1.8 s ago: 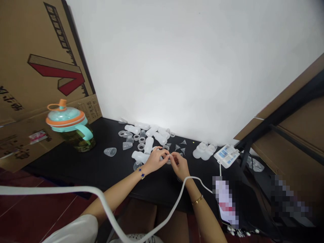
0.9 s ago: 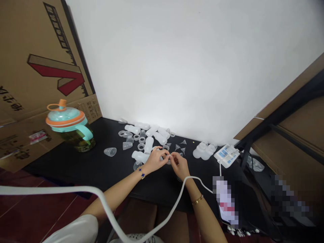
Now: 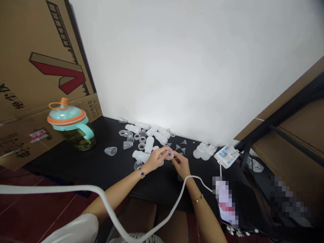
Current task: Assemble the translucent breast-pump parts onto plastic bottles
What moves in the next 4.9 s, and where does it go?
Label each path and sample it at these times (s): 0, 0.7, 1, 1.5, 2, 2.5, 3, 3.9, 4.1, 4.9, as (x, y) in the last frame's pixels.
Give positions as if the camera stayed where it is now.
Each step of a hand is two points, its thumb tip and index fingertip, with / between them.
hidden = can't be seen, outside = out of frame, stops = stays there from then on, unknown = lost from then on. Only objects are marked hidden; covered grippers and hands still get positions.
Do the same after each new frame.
right hand: (171, 157)/(169, 152) (170, 157)/(169, 161) (170, 158)/(169, 162) (169, 160)/(169, 164) (169, 161)/(169, 164) (170, 157)/(168, 154) (171, 156)/(170, 152) (171, 156)/(171, 158) (171, 156)/(171, 158) (171, 155)/(171, 153)

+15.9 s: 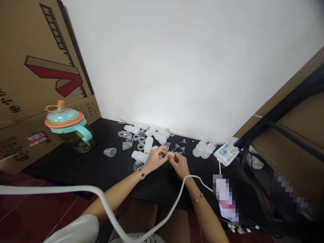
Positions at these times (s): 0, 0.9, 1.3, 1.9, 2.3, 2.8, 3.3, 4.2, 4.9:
right hand: (169, 156)/(169, 159) (170, 156)/(174, 163) (170, 155)/(169, 158) (169, 156)/(170, 159) (169, 156)/(173, 163) (170, 156)/(172, 158) (171, 156)/(174, 153) (170, 156)/(171, 153) (172, 156)/(170, 153)

